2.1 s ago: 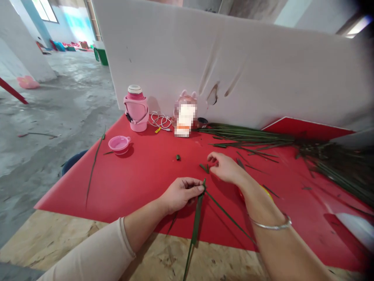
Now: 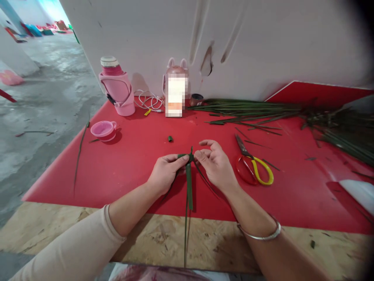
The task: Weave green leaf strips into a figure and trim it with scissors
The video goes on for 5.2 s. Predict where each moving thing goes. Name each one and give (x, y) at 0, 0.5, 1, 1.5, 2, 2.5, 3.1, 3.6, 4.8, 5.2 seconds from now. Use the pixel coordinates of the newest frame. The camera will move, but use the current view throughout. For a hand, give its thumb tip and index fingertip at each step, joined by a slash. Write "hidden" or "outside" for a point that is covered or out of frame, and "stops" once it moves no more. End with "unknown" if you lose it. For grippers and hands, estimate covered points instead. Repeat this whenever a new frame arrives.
left hand: (190, 157)/(191, 160) (192, 159)/(190, 167) (186, 154)/(187, 156) (186, 154)/(188, 155) (189, 155)/(188, 150) (190, 157)/(189, 158) (191, 154)/(187, 153) (195, 153)/(192, 150) (195, 160)/(193, 162) (194, 160)/(194, 161)
right hand: (194, 153)/(197, 147) (186, 172)/(184, 171) (187, 158)/(187, 169) (189, 157)/(186, 156) (190, 157)/(188, 158) (191, 156)/(188, 156) (192, 154)/(195, 145) (194, 154)/(192, 151) (194, 159)/(191, 160) (194, 157)/(200, 150)

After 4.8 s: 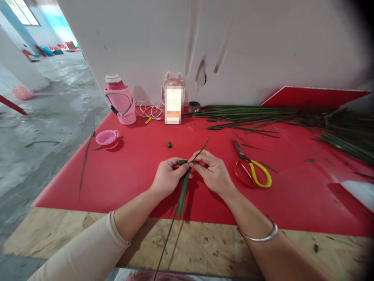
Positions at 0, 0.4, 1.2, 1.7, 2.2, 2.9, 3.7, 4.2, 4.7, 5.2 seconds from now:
woven green leaf figure: (186, 168) (185, 164) (189, 171) (183, 166) (184, 165) (182, 164) (176, 161) (178, 162) stops
left hand: (192, 164)/(191, 167) (191, 164)/(191, 166) (200, 174)/(195, 180) (193, 164)/(191, 169) (193, 167)/(190, 174) (190, 167)/(189, 170) (184, 159)/(184, 161) (185, 161)/(185, 160) (188, 161)/(187, 160) (188, 161)/(186, 156)
right hand: (190, 163)/(188, 164) (191, 161)/(196, 154) (206, 156)/(196, 153) (197, 158)/(193, 157) (203, 154)/(197, 152) (185, 152)/(186, 153) (188, 161)/(180, 158) (182, 158)/(184, 161) (187, 157)/(190, 163) (187, 164)/(192, 167)

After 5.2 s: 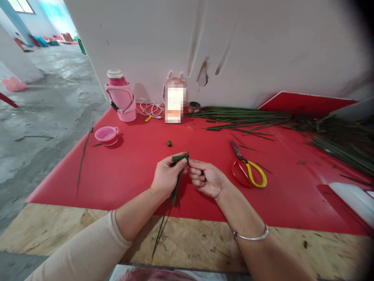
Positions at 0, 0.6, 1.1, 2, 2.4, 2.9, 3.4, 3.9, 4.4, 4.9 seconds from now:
left hand: (189, 159)/(187, 154) (183, 154)/(181, 156) (193, 163)/(191, 163) (187, 157)/(186, 160) (194, 162)/(193, 164) (184, 155)/(181, 156) (181, 154)/(179, 156) (184, 156)/(182, 161) (190, 160)/(189, 159) (186, 156)/(182, 156)
right hand: (188, 162)/(193, 166) (183, 173)/(182, 168) (190, 153)/(191, 157) (188, 160)/(184, 156) (192, 153)/(191, 159) (187, 159)/(183, 158) (184, 165)/(179, 170) (183, 169)/(178, 171) (189, 157)/(189, 162) (187, 162)/(185, 160)

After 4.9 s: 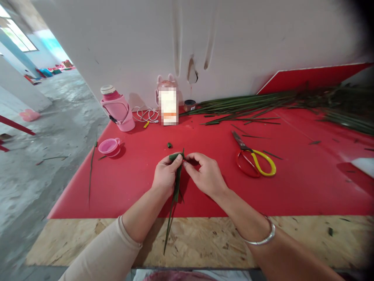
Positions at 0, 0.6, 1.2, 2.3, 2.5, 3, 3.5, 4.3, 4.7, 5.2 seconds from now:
woven green leaf figure: (178, 164) (176, 164) (189, 170) (180, 162) (186, 162) (189, 168) (181, 160) (179, 159) stops
left hand: (184, 156)/(181, 156) (185, 156)/(183, 157) (191, 162)/(191, 157) (182, 154)/(181, 154) (186, 157)/(185, 158) (192, 160)/(192, 164) (182, 153)/(180, 155) (178, 153)/(179, 154) stops
right hand: (187, 162)/(184, 160) (185, 165)/(184, 170) (191, 162)/(190, 164) (185, 165)/(186, 162) (188, 161)/(188, 164) (193, 163)/(194, 170) (188, 165)/(192, 165) (189, 172)/(185, 170) (183, 154)/(185, 156) (189, 157)/(191, 160)

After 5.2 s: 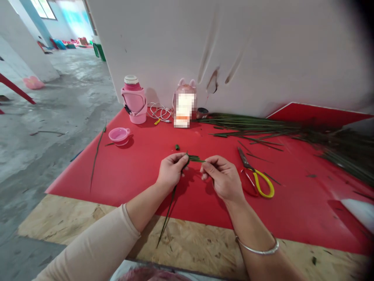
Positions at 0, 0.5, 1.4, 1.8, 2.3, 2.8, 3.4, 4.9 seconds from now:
woven green leaf figure: (189, 160) (190, 162) (183, 163) (184, 162) (189, 163) (190, 164) (191, 166) (188, 170)
left hand: (190, 156)/(189, 156) (190, 158)/(190, 160) (188, 157)/(187, 157) (189, 157)/(189, 155) (192, 159)/(192, 155) (193, 161)/(194, 157) (194, 163)/(193, 153) (192, 158)/(191, 158)
right hand: (202, 163)/(202, 167) (205, 158)/(202, 156) (191, 162)/(185, 160) (190, 160)/(186, 161) (193, 157)/(190, 158) (193, 155)/(193, 162) (194, 155)/(197, 163) (195, 165)/(189, 166)

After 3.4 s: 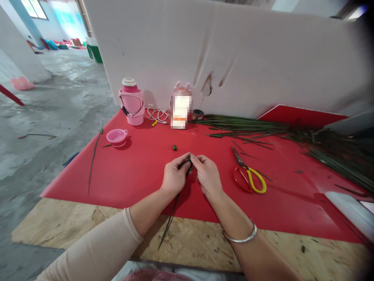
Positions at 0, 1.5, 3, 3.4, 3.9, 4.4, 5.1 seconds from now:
woven green leaf figure: (189, 165) (186, 169) (186, 163) (184, 164) (183, 166) (182, 169) (191, 173)
left hand: (192, 162)/(190, 153) (189, 157)/(189, 158) (191, 160)/(190, 157) (188, 159)/(186, 158) (191, 160)/(187, 159) (188, 159)/(185, 160) (198, 165)/(196, 168)
right hand: (191, 154)/(195, 162) (193, 164)/(187, 166) (191, 165)/(188, 166) (187, 168)/(184, 169) (190, 170)/(185, 170) (191, 166)/(190, 164) (198, 160)/(194, 164)

